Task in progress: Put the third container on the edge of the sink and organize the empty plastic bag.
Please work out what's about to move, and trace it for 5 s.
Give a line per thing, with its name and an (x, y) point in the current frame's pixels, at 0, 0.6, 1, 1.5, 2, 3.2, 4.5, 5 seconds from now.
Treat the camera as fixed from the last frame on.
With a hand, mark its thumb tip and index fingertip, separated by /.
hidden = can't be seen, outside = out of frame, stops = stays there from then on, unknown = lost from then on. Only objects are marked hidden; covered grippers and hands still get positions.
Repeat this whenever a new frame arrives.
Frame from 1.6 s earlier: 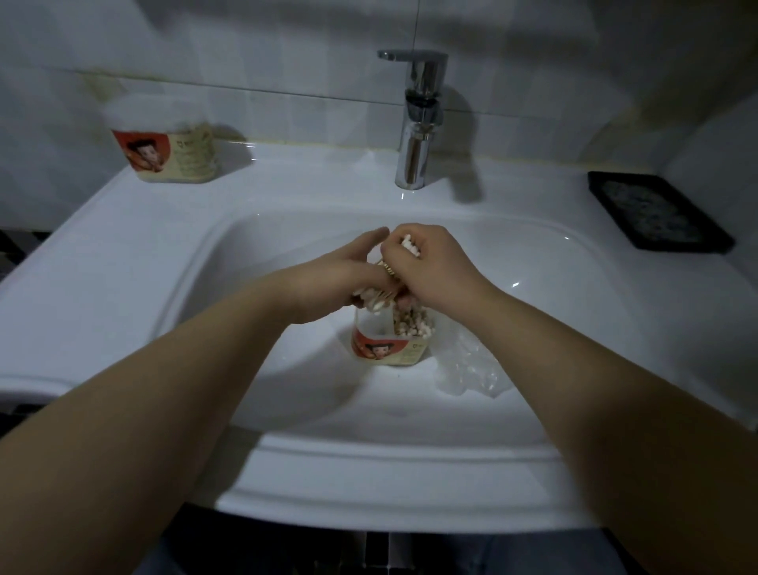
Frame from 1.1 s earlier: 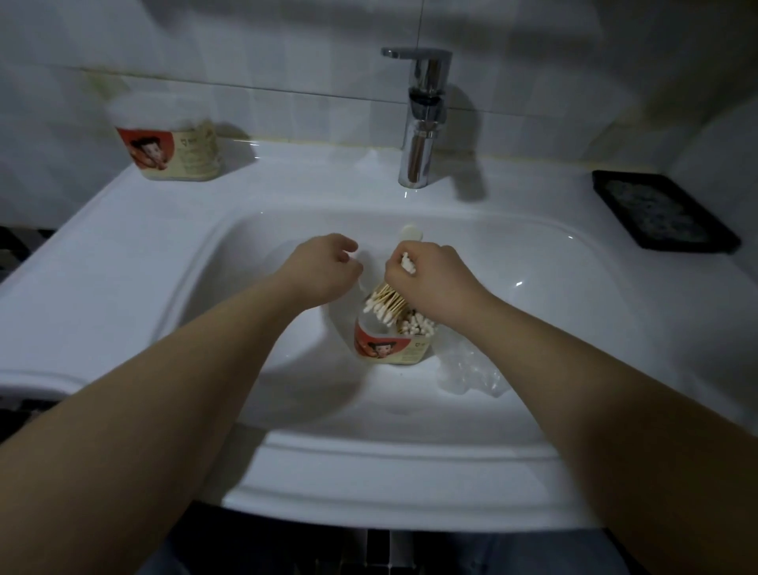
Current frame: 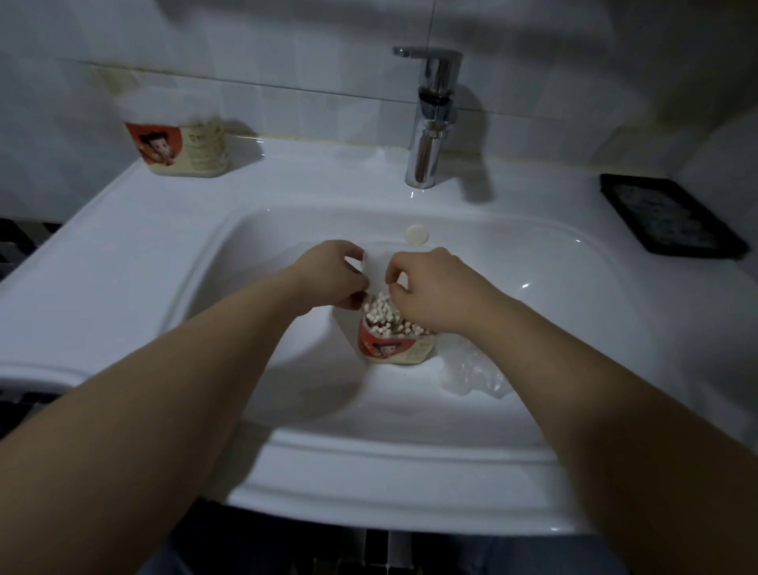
bunch of wooden cotton swabs: (384, 313) (383, 325) (386, 316) (350, 301) (331, 283) hidden hidden hidden
clear lidded container with red and cream label: (396, 334) (395, 335) (394, 328) (361, 313) (346, 298) (390, 332) (362, 184) (288, 114)
left hand: (362, 283)/(367, 264) (362, 285)/(367, 265) (355, 274)/(363, 259) (327, 248)/(338, 242) (302, 239)/(307, 219) (359, 317)/(368, 305) (332, 162)/(332, 151) (262, 129)/(282, 100)
right hand: (393, 280)/(389, 284) (372, 306)/(366, 310) (427, 286)/(427, 302) (441, 296)/(432, 302) (435, 296)/(440, 310) (431, 328)/(428, 327) (376, 212)/(391, 143) (312, 141)/(321, 83)

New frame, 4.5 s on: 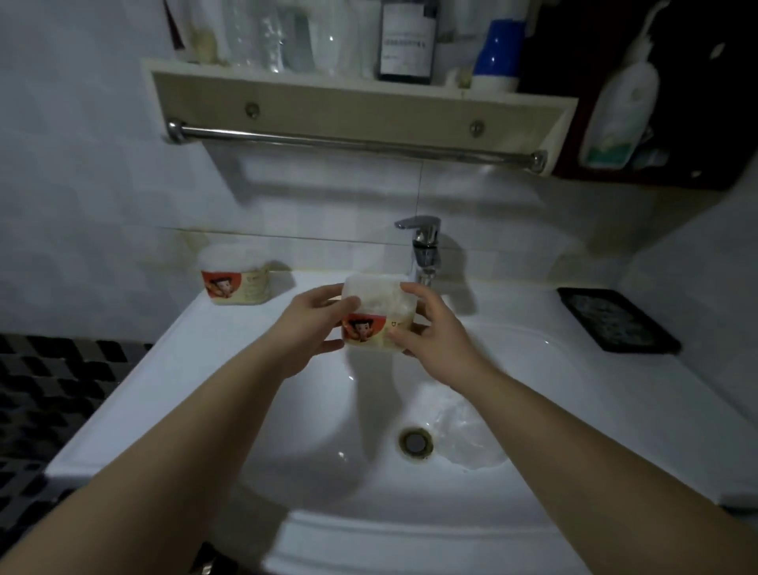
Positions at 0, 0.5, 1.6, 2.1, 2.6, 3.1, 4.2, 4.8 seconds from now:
clear lidded container with red and cream label: (378, 315) (325, 268) (327, 285) stops
empty clear plastic bag: (467, 433) hidden (480, 454) (447, 415) (416, 397) (412, 408) (418, 408) (418, 433)
left hand: (355, 298)/(353, 289) (302, 274)/(317, 255) (375, 399)/(388, 392) (394, 407)/(386, 398) (354, 382)/(351, 384) (392, 402)/(382, 398) (340, 375)/(344, 336) (370, 382)/(360, 348)
right hand: (386, 330)/(396, 285) (336, 278)/(342, 240) (451, 461)/(454, 418) (435, 376)/(420, 370) (456, 360)/(461, 377) (421, 402)/(428, 386) (455, 366)/(459, 350) (453, 365)/(440, 361)

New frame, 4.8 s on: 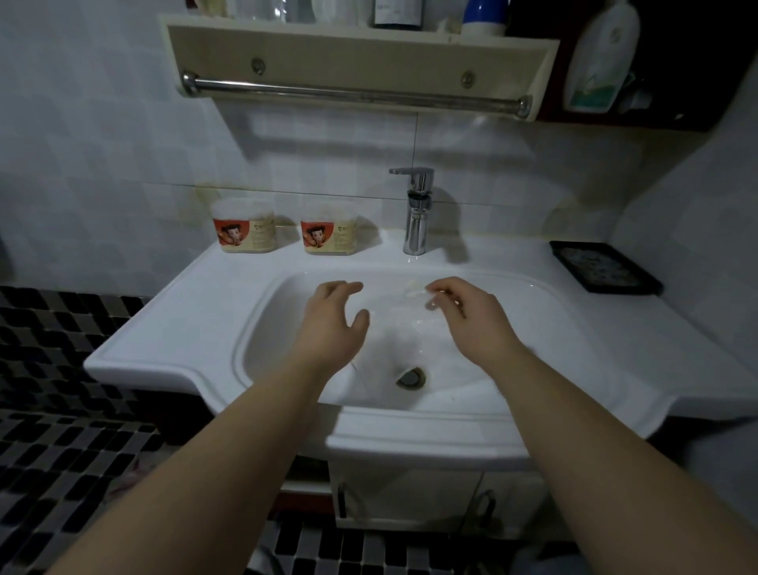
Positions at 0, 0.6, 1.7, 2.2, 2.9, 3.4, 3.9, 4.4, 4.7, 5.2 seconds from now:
empty clear plastic bag: (403, 338) (402, 340) (430, 337) (413, 333) (404, 340) (405, 341) (398, 326) (398, 311) (408, 327) (399, 325)
left hand: (365, 309)/(357, 282) (364, 289)/(368, 294) (379, 299)/(378, 294) (377, 311)/(361, 312) (377, 333)/(378, 300) (373, 337)/(375, 312) (374, 296)/(368, 309) (355, 299)/(363, 298) (379, 339)/(382, 313) (375, 312)/(381, 318)
right hand: (441, 294)/(429, 291) (437, 289)/(439, 285) (466, 268)/(469, 272) (451, 274)/(464, 270) (429, 332)/(424, 289) (430, 332)/(428, 295) (425, 319)/(434, 318) (439, 302)/(421, 305) (437, 337)/(423, 311) (422, 343)/(412, 340)

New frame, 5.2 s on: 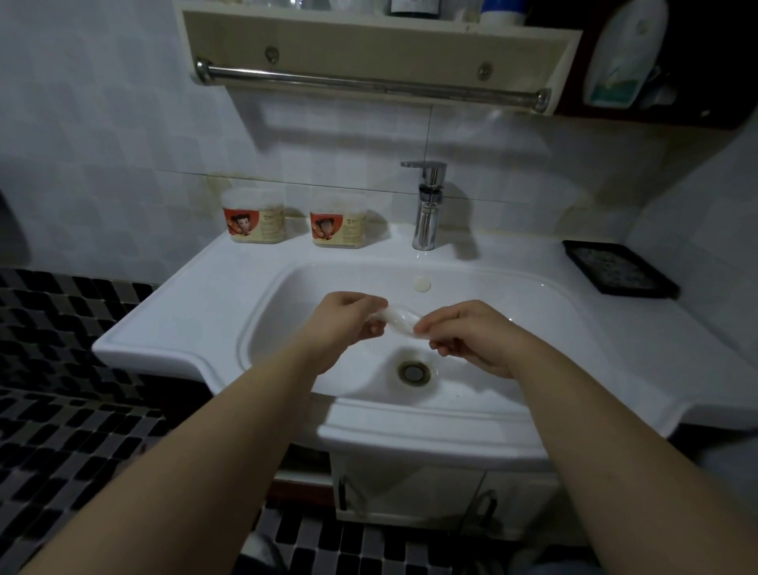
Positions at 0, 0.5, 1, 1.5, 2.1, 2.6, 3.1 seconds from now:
empty clear plastic bag: (405, 320) (404, 329) (413, 325) (414, 330) (386, 317) (262, 296) (46, 342)
left hand: (382, 306)/(387, 312) (397, 340)/(398, 289) (414, 334)/(411, 321) (406, 324)/(412, 320) (380, 313)/(383, 307) (205, 316)/(216, 273) outside
right hand: (428, 339)/(418, 336) (407, 341)/(407, 313) (426, 328)/(429, 321) (422, 336)/(418, 316) (383, 300)/(390, 307) (259, 298)/(256, 292) (36, 334)/(39, 331)

